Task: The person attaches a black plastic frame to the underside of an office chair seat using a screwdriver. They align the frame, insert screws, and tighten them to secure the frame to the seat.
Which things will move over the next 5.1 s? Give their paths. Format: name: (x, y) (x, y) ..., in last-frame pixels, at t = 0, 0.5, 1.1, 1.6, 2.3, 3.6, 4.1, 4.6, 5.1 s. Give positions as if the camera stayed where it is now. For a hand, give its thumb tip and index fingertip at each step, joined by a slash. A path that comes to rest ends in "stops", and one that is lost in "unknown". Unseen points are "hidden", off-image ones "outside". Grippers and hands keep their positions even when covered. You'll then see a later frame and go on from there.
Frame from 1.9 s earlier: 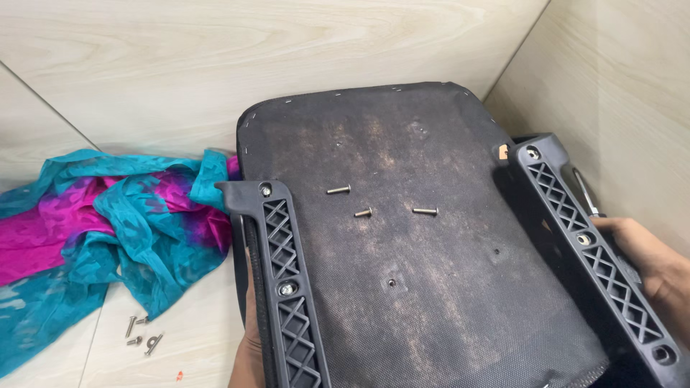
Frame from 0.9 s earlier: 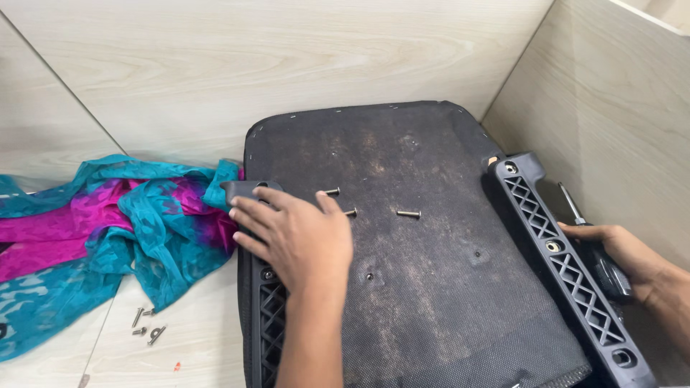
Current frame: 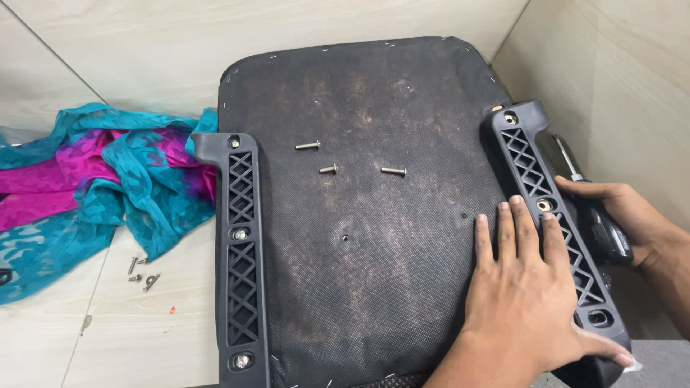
black office chair seat: (377, 210) (380, 201) (378, 196) (397, 197) (395, 195) (375, 189) (382, 198) stops
black plastic lattice armrest frame: (548, 212) (553, 206) (550, 196) (556, 192) (558, 190) (550, 195) stops
black-handled screwdriver: (589, 200) (593, 203) (590, 203) (591, 207) (595, 210) (587, 215) (589, 215) stops
silver screw: (394, 170) (394, 170) (394, 170) (394, 170) (394, 170) (394, 170) (394, 170) (402, 177) (411, 178)
left hand: (629, 363)/(540, 212) outside/(547, 239) outside/(555, 233) (645, 385)/(564, 226) (629, 250)/(542, 188) (567, 216)/(538, 169) (466, 195)/(459, 175) (409, 183)/(399, 168) (436, 190)/(434, 173)
right hand: (563, 184)/(545, 198) (567, 185)/(550, 193) (565, 187)/(549, 196) (569, 187)/(548, 202) (568, 200)/(551, 205) (558, 211)/(541, 215) stops

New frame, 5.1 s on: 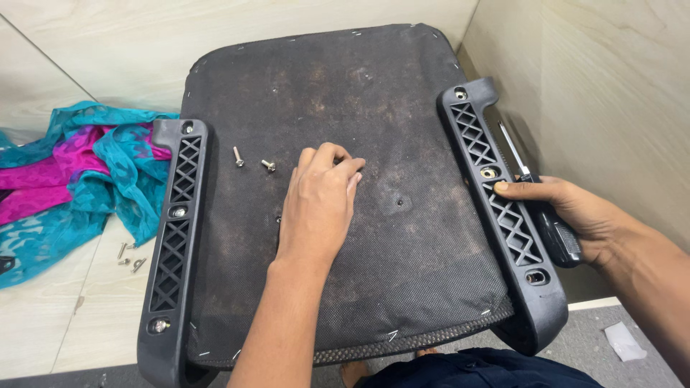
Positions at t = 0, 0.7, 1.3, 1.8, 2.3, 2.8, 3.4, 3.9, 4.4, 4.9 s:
silver screw: (347, 164) hidden hidden (549, 276) (545, 283) (549, 279) stops
left hand: (360, 175)/(360, 157) (481, 191)/(482, 178) (564, 285)/(565, 273) (557, 286)/(569, 262) (554, 297)/(565, 273) (560, 296)/(562, 273) (563, 290)/(560, 277) (571, 297)/(540, 280) (571, 303)/(543, 271) (558, 298)/(555, 274)

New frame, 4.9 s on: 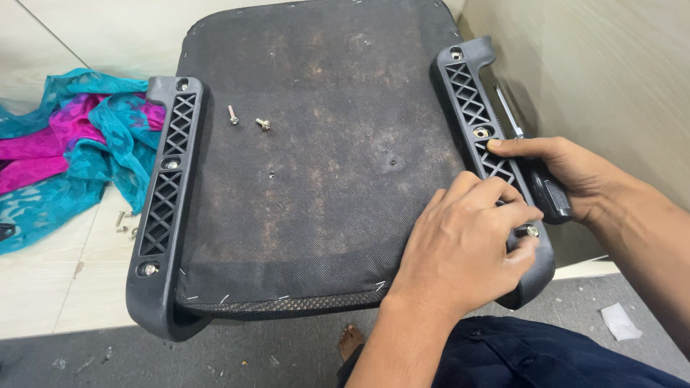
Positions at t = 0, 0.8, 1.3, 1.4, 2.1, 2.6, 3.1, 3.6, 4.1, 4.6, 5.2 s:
silver screw: (233, 114) (233, 114) (233, 114) (233, 114) (233, 109) (234, 106) (341, 64) (443, 26) (446, 29) (452, 31) (459, 36)
left hand: (535, 245)/(533, 223) (531, 236)/(522, 221) (433, 174)/(442, 155) (390, 158)/(397, 140) (236, 132)/(236, 117) (241, 101)/(240, 95) (406, 50)/(411, 42) (442, 26)/(445, 19) (447, 18)/(449, 10) (451, 21)/(452, 18) (459, 25)/(459, 27)

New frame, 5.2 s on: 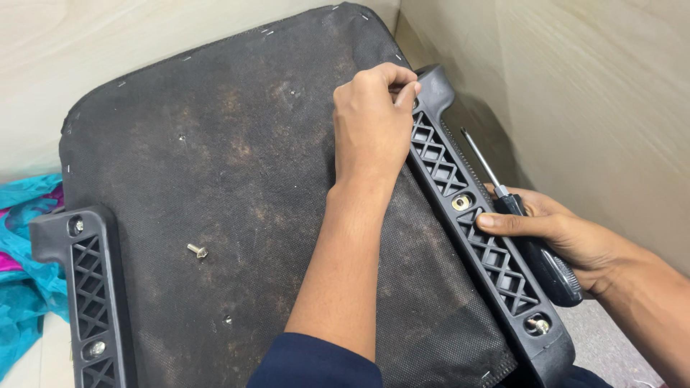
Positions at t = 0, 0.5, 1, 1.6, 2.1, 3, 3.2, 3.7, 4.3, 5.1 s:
left hand: (414, 84)/(413, 82) (420, 95)/(411, 97) (413, 101)/(408, 72) (413, 103)/(404, 108) (418, 101)/(409, 101) (417, 104)/(403, 101) (421, 104)/(415, 94) (419, 100)/(398, 108) (419, 100)/(406, 105) (419, 96)/(406, 99)
right hand: (480, 221)/(460, 207) (485, 222)/(464, 211) (485, 219)/(466, 221) (486, 221)/(468, 223) (486, 220)/(467, 222) (487, 219)/(469, 224) (486, 218)/(469, 223) (486, 218)/(469, 222) (487, 218)/(467, 213) (487, 216)/(467, 214)

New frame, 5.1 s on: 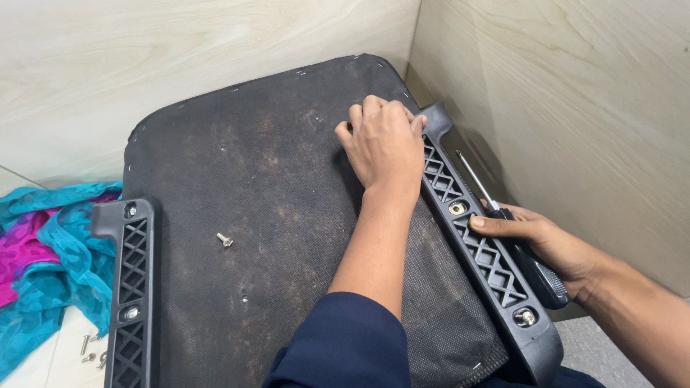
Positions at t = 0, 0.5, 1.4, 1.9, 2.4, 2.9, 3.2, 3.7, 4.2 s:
short silver screw: (224, 239) (224, 239) (224, 239) (224, 239) hidden hidden hidden hidden (459, 212)
left hand: (419, 122)/(409, 124) (418, 126)/(411, 124) (418, 124)/(411, 125) (396, 161)/(388, 148) (267, 225)/(253, 207) (237, 240)/(234, 229) (248, 234)/(252, 223) (384, 200)/(388, 187) (457, 203)/(457, 186)

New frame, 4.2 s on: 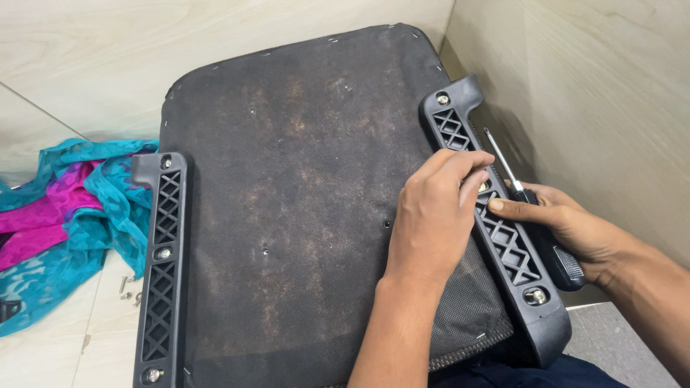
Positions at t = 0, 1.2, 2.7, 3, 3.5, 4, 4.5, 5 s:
black plastic lattice armrest frame: (485, 194) (487, 192) (485, 179) (487, 178) (488, 181) (486, 182) (484, 186) (481, 188)
black-handled screwdriver: (529, 207) (530, 208) (534, 194) (536, 193) (535, 198) (535, 199) (536, 204) (526, 201)
left hand: (482, 171)/(484, 154) (488, 176)/(487, 159) (491, 238)/(500, 263) (519, 269)/(532, 299) (521, 266)/(506, 254) (586, 303)/(589, 251) (589, 277)/(576, 223) (681, 314)/(658, 302)
right hand: (495, 204)/(486, 204) (497, 205)/(487, 205) (500, 192)/(488, 198) (503, 192)/(492, 195) (504, 194)/(489, 196) (509, 189)/(497, 202) (510, 189)/(499, 201) (492, 200)/(486, 203)

